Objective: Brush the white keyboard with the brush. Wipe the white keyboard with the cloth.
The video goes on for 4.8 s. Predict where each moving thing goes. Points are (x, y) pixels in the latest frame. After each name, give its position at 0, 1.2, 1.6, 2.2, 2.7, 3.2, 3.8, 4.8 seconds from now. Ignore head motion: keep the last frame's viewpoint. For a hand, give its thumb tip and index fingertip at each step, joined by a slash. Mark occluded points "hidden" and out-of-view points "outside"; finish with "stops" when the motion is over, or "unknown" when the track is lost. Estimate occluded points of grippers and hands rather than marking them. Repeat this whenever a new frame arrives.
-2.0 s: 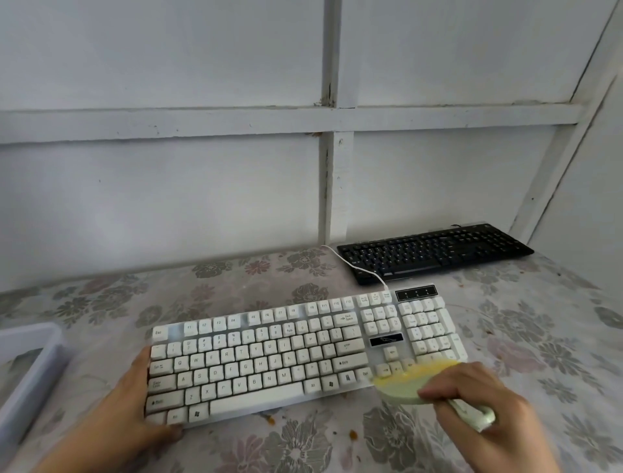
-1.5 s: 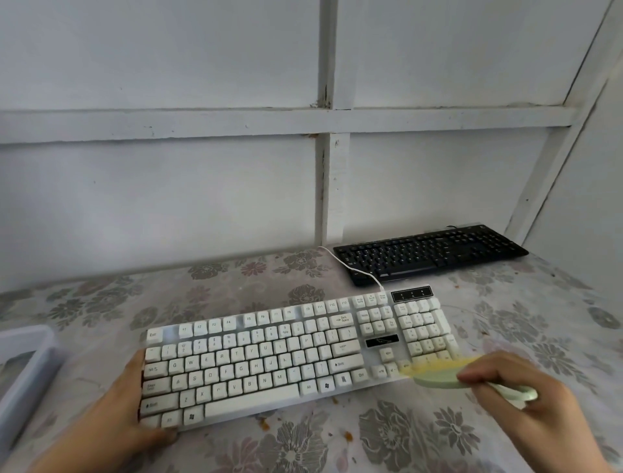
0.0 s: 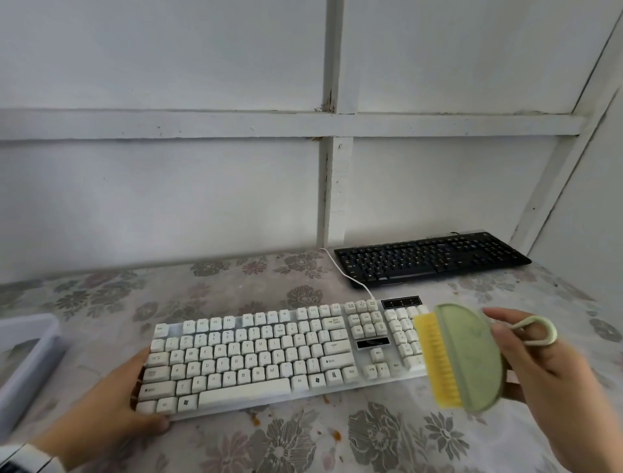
green brush with yellow bristles: (467, 357) (444, 328) (277, 295) outside outside outside outside outside
grey cloth: (16, 359) (16, 359) (16, 359) (16, 359) (16, 359) outside (41, 346) (227, 353)
left hand: (165, 445)/(180, 349) (166, 421)/(155, 355) (4, 412)/(26, 336) outside outside outside outside (176, 414)/(174, 335)
right hand: (532, 351)/(473, 313) (478, 328)/(462, 310) (266, 281)/(261, 266) outside outside outside/(35, 356) (45, 310)/(66, 279) (218, 330)/(219, 330)

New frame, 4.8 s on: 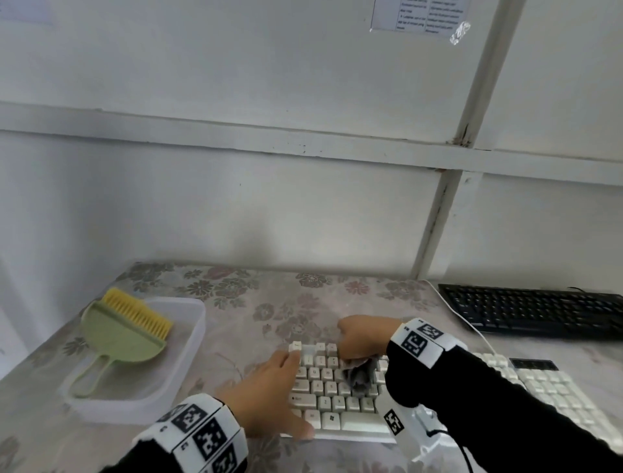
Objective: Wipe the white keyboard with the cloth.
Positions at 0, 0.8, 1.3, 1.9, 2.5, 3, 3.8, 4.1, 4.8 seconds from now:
grey cloth: (359, 375) (377, 367) (454, 371) (527, 361) (572, 381) (422, 365) (317, 354) (358, 355) (305, 341)
white keyboard: (428, 395) (436, 396) (431, 397) (431, 396) (433, 396) (429, 399) (446, 390) (432, 398) (448, 389)
left hand: (319, 427)/(305, 343) (320, 432)/(305, 345) (321, 430)/(306, 342) (324, 432)/(306, 342) (330, 436)/(310, 340) (337, 445)/(303, 329) (316, 440)/(312, 341) (319, 433)/(298, 331) (324, 445)/(306, 344)
right hand: (347, 348)/(347, 348) (353, 340)/(347, 343) (431, 349)/(421, 349) (501, 335)/(477, 336) (541, 356)/(524, 358) (377, 334)/(369, 332) (339, 350)/(315, 351) (373, 353)/(352, 354) (317, 342)/(312, 354)

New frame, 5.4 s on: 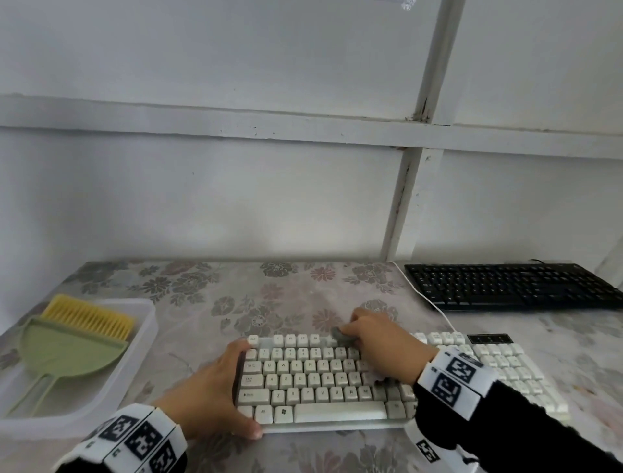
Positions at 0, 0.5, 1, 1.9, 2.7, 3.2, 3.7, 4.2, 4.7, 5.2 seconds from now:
grey cloth: (343, 335) (256, 338) (361, 335) (442, 334) (456, 334) (432, 338) (478, 340) (517, 335) (530, 347) (507, 339)
white keyboard: (389, 384) (405, 370) (386, 381) stops
right hand: (342, 338)/(345, 351) (276, 336)/(264, 351) (367, 335)/(368, 348) (441, 329)/(447, 343) (452, 326)/(453, 335) (427, 333)/(422, 339) (472, 341)/(460, 345) (511, 331)/(513, 339) (520, 339)/(521, 348) (513, 340)/(509, 351)

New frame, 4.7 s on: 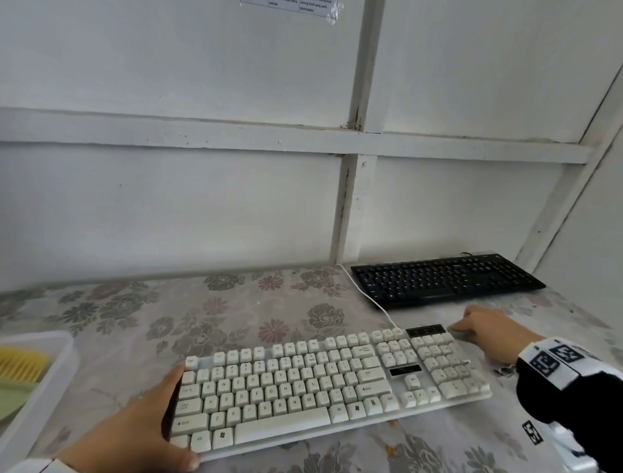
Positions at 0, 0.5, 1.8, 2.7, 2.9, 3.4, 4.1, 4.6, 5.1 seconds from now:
grey cloth: (459, 335) (440, 329) (250, 374) (222, 382) (266, 374) (184, 390) (291, 369) (357, 360) (273, 367)
right hand: (451, 328)/(453, 336) (445, 330)/(442, 340) (273, 370)/(243, 374) (233, 378)/(219, 384) (272, 373)/(267, 383) (203, 380)/(192, 386) (300, 362)/(286, 370) (360, 356)/(345, 361) (290, 363)/(278, 378)

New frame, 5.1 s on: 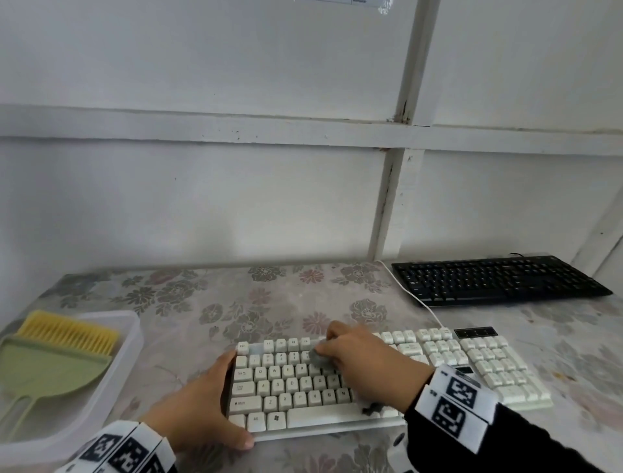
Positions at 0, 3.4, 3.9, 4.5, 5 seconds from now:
grey cloth: (321, 358) hidden hidden hidden (499, 343)

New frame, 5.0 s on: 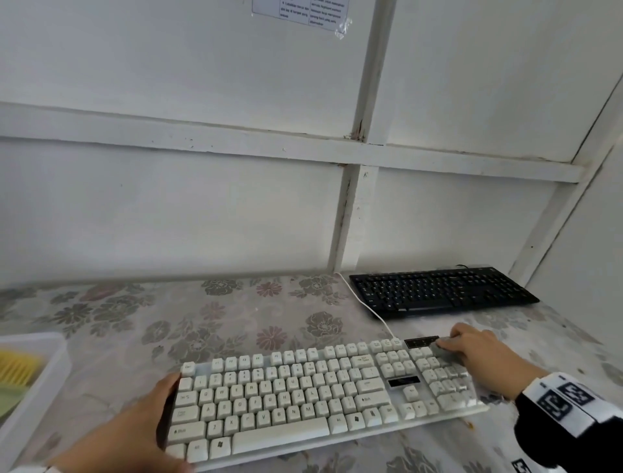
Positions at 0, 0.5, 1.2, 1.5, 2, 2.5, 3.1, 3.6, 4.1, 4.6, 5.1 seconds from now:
grey cloth: (444, 351) (220, 386) (242, 397) (286, 391) (177, 405) (283, 389) (246, 396) (302, 384) (351, 383) (295, 386) (367, 371)
right hand: (451, 349)/(444, 357) (229, 391)/(216, 401) (263, 389)/(240, 399) (304, 388)/(275, 395) (195, 413)/(186, 408) (290, 381)/(281, 409) (268, 394)/(257, 410) (303, 376)/(295, 378) (347, 375)/(334, 376) (299, 378)/(288, 386) (354, 364)/(351, 371)

